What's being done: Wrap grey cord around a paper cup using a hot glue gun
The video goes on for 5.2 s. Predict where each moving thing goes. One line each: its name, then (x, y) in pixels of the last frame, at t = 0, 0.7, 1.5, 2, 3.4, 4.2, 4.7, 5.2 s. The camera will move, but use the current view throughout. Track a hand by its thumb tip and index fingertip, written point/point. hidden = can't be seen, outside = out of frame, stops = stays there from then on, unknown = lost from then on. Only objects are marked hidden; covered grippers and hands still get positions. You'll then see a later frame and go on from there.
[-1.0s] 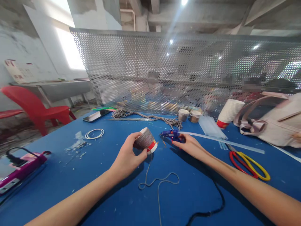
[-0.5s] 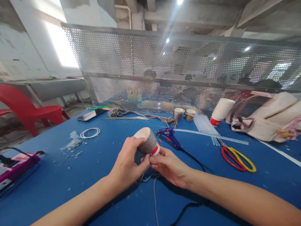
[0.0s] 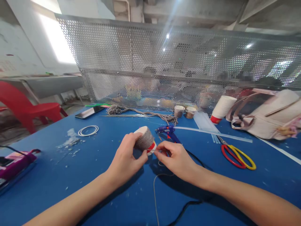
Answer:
paper cup wrapped in grey cord: (146, 140) (146, 148) (146, 148) (146, 148) (145, 146) (147, 148) (145, 149) (142, 143)
left hand: (144, 149)/(144, 137) (149, 153)/(147, 143) (149, 153)/(145, 145) (147, 151)/(143, 145) (146, 152)/(142, 142) (145, 153)/(148, 139) (147, 157)/(148, 141) (143, 150)/(140, 136)
right hand: (154, 153)/(155, 156) (155, 151)/(156, 153) (154, 152)/(159, 154) (154, 151)/(159, 153) (155, 150)/(157, 153) (152, 152)/(156, 156) (150, 153)/(153, 159) (154, 145)/(154, 151)

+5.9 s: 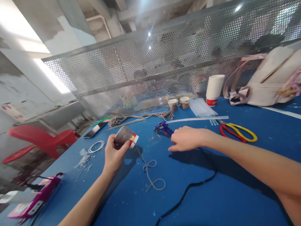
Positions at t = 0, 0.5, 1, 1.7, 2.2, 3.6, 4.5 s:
paper cup wrapped in grey cord: (126, 137) (133, 141) stops
blue hot glue gun: (164, 129) (164, 129) (157, 143) (156, 149) (156, 149) (158, 144) (165, 130)
left hand: (129, 141)/(122, 141) (135, 144)/(129, 144) (135, 145)/(129, 145) (137, 146)/(132, 145) (137, 146)/(131, 146) (136, 147)/(131, 145) (134, 144)/(129, 142)
right hand: (168, 150)/(179, 144) (165, 136)/(163, 134) (153, 149)/(156, 151) (153, 155)/(159, 156) (153, 155)/(158, 156) (155, 149)/(163, 153) (160, 135)/(163, 139)

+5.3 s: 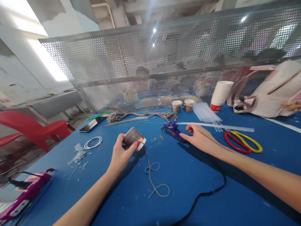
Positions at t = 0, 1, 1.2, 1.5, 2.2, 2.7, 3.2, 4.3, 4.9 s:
paper cup wrapped in grey cord: (135, 139) (144, 146) (144, 147) (146, 151) (146, 150) (145, 150) (145, 150) (144, 150) (144, 154)
length of grey cord: (150, 174) (154, 178) (154, 178) (153, 178) (154, 177) (153, 178) (153, 177) (154, 177) (154, 181)
left hand: (136, 142)/(131, 141) (145, 151)/(139, 151) (145, 152)/(139, 151) (148, 154)/(143, 153) (147, 154)/(141, 154) (147, 154)/(140, 154) (146, 153)/(139, 154) (143, 153)/(138, 152) (134, 140)/(139, 145)
right hand: (180, 135)/(185, 133) (158, 156)/(156, 157) (156, 154)/(155, 156) (155, 151)/(155, 154) (154, 153)/(156, 155) (155, 153)/(157, 155) (155, 153)/(156, 155) (154, 151)/(157, 153) (150, 157)/(150, 145)

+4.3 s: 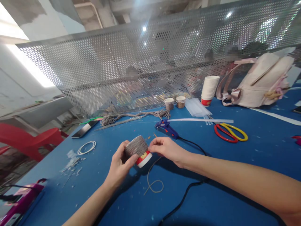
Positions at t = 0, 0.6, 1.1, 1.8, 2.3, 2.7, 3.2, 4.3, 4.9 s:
paper cup wrapped in grey cord: (138, 151) (138, 155) (142, 151) (144, 149) (143, 149) (140, 145) (136, 141) (139, 143) (139, 143)
blue hot glue gun: (166, 127) (166, 127) (166, 127) (166, 127) (166, 127) (166, 127) (166, 127) (166, 125) (175, 161)
length of grey cord: (148, 176) (148, 179) (150, 183) (149, 182) (149, 181) (149, 179) (148, 185) stops
left hand: (137, 153)/(132, 153) (127, 141)/(133, 146) (133, 141)/(137, 143) (144, 156)/(140, 141) (146, 157)/(141, 143) (142, 153)/(133, 141) (136, 147)/(129, 140) (139, 148)/(133, 141) (143, 151)/(133, 140)
right hand: (148, 150)/(151, 152) (144, 157)/(144, 145) (147, 156)/(146, 140) (150, 151)/(147, 138) (151, 153)/(146, 140) (149, 159)/(147, 159) outside/(151, 224) (166, 130)/(166, 127) (169, 168)/(171, 168)

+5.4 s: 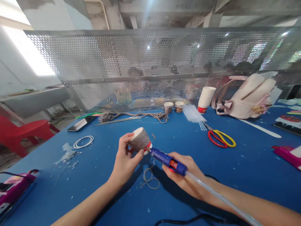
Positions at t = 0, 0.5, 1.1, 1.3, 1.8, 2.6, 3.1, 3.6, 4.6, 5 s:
blue hot glue gun: (169, 162) (168, 164) (172, 157) (172, 157) (173, 157) (174, 158) (173, 158) (175, 155) (173, 159) (172, 162)
left hand: (145, 149)/(135, 140) (145, 150)/(136, 140) (143, 150)/(135, 138) (143, 149)/(135, 138) (142, 148)/(135, 138) (142, 149)/(136, 137) (141, 149)/(135, 137) (140, 149)/(135, 137) (140, 151)/(135, 140) (140, 153)/(133, 142)
right hand: (165, 167)/(165, 166) (164, 169)/(166, 169) (167, 163)/(172, 168) (167, 163)/(173, 169) (169, 163)/(175, 169) (169, 163)/(174, 169) (169, 164)/(174, 171) (169, 162)/(177, 168) (168, 166)/(176, 171) (167, 169)/(174, 173)

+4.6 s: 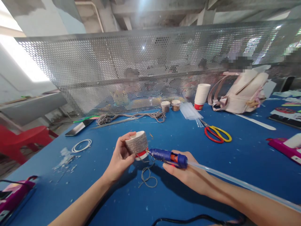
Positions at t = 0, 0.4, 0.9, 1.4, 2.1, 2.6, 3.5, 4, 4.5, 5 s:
paper cup wrapped in grey cord: (137, 144) (137, 144) (137, 145) (136, 145) (137, 145) (137, 145) (138, 146) (132, 139) (133, 139) (135, 140)
blue hot glue gun: (169, 158) (168, 161) (170, 157) (170, 155) (170, 155) (170, 156) (171, 155) (170, 129) (157, 128) (157, 130)
left hand: (137, 152)/(131, 141) (137, 154)/(130, 143) (136, 152)/(130, 142) (136, 152)/(130, 140) (137, 151)/(132, 140) (136, 152)/(131, 139) (134, 152)/(132, 140) (131, 146)/(125, 136) (136, 149)/(129, 135) (139, 151)/(131, 138)
right hand: (165, 165)/(173, 169) (164, 167)/(171, 171) (165, 164)/(175, 169) (165, 161)/(173, 166) (165, 163)/(173, 167) (165, 163)/(175, 168) (165, 163)/(174, 166) (166, 135)/(165, 140) (156, 133)/(157, 131) (159, 144)/(160, 137)

